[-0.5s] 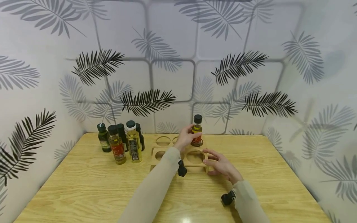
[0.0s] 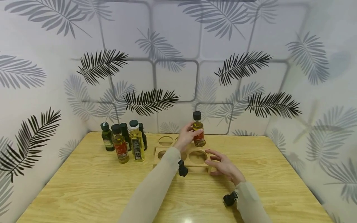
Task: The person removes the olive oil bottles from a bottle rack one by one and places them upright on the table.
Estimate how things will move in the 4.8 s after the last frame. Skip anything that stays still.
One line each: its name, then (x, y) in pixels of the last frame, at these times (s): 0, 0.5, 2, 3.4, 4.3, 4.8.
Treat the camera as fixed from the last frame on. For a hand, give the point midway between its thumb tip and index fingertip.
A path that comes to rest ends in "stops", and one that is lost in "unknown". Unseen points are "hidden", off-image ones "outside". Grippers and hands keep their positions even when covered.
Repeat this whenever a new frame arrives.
olive oil bottle with red label and black cap: (199, 132) (193, 127) (173, 136) (145, 146) (134, 150) (130, 151)
left hand: (199, 123) (192, 117) (176, 126) (147, 135) (137, 138) (134, 139)

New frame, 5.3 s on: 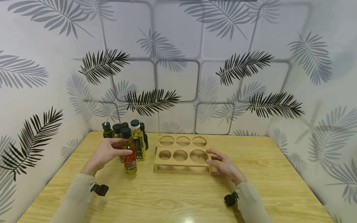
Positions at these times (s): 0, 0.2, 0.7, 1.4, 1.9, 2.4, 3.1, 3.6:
olive oil bottle with red label and black cap: (129, 154) (127, 155) (122, 156) (112, 152) (107, 148) (104, 146) stops
left hand: (134, 142) (132, 143) (126, 144) (116, 142) (111, 140) (108, 137) (109, 135) (110, 135)

